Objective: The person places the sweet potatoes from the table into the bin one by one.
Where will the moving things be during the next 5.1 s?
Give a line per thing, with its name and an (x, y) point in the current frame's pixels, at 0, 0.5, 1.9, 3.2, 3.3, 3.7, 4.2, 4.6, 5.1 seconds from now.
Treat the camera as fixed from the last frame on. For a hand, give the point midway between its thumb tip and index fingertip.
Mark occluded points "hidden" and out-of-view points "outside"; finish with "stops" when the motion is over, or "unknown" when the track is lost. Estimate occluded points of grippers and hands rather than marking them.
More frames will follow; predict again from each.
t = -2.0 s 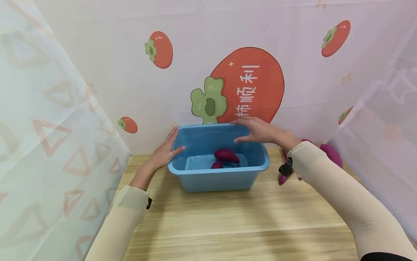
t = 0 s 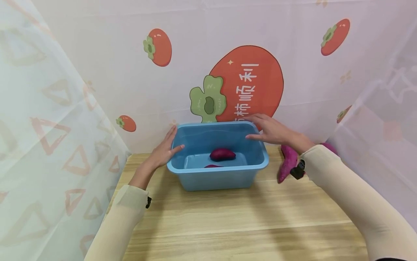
right hand: (246, 129) (251, 129) (267, 129) (277, 136) (277, 136) (279, 139) (280, 140) (282, 143) (284, 145)

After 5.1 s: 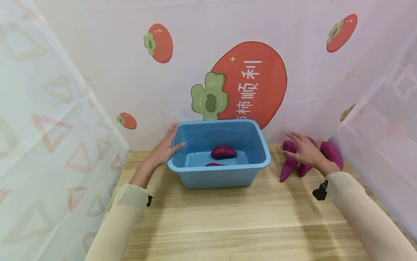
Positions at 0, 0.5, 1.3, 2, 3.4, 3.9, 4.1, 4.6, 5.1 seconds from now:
long purple sweet potato: (291, 160) (291, 160) (291, 160) (291, 160) (285, 160) (287, 158) (287, 157) (289, 154) (292, 151)
right hand: (286, 144) (286, 147) (284, 151) (283, 151) (283, 151) (284, 148) (285, 148) (285, 145) (288, 142)

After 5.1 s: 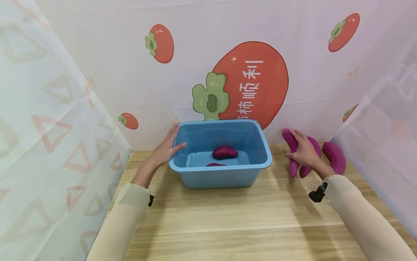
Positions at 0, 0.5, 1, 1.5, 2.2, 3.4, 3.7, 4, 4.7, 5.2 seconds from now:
long purple sweet potato: (293, 151) (295, 149) (294, 145) (293, 142) (288, 137) (272, 127) (267, 126) (263, 126) (253, 127) (249, 128)
right hand: (289, 142) (290, 140) (289, 136) (286, 132) (280, 127) (262, 118) (257, 117) (252, 117) (242, 119) (237, 122)

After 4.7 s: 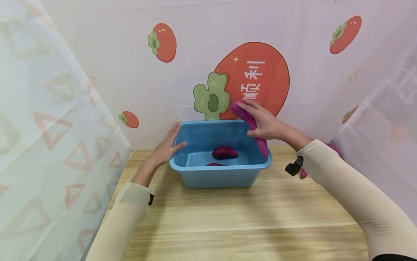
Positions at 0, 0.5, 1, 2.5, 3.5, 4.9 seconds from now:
long purple sweet potato: (254, 127) (250, 128) (248, 130) (222, 158) stops
right hand: (243, 119) (238, 122) (235, 125) (246, 121) (261, 120) (287, 125)

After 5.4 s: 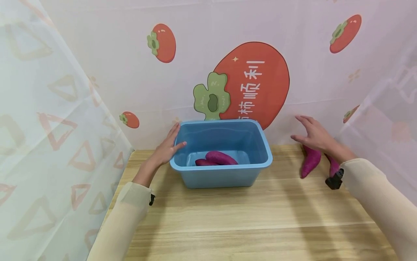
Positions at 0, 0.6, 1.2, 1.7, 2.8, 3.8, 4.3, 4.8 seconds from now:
right hand: (295, 127) (300, 132) (302, 136) (304, 139) (305, 147) (307, 150) (309, 150) (310, 150)

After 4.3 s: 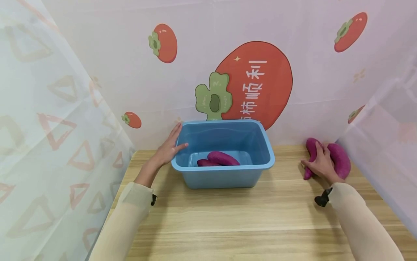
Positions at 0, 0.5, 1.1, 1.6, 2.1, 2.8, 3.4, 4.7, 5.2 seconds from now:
curved purple sweet potato: (313, 157) (313, 157) (313, 157) (314, 156) (313, 155) (311, 154) (308, 153) (301, 149) (298, 146)
right hand: (312, 151) (314, 151) (313, 151) (313, 149) (311, 148) (308, 148) (305, 147) (297, 143) (292, 139)

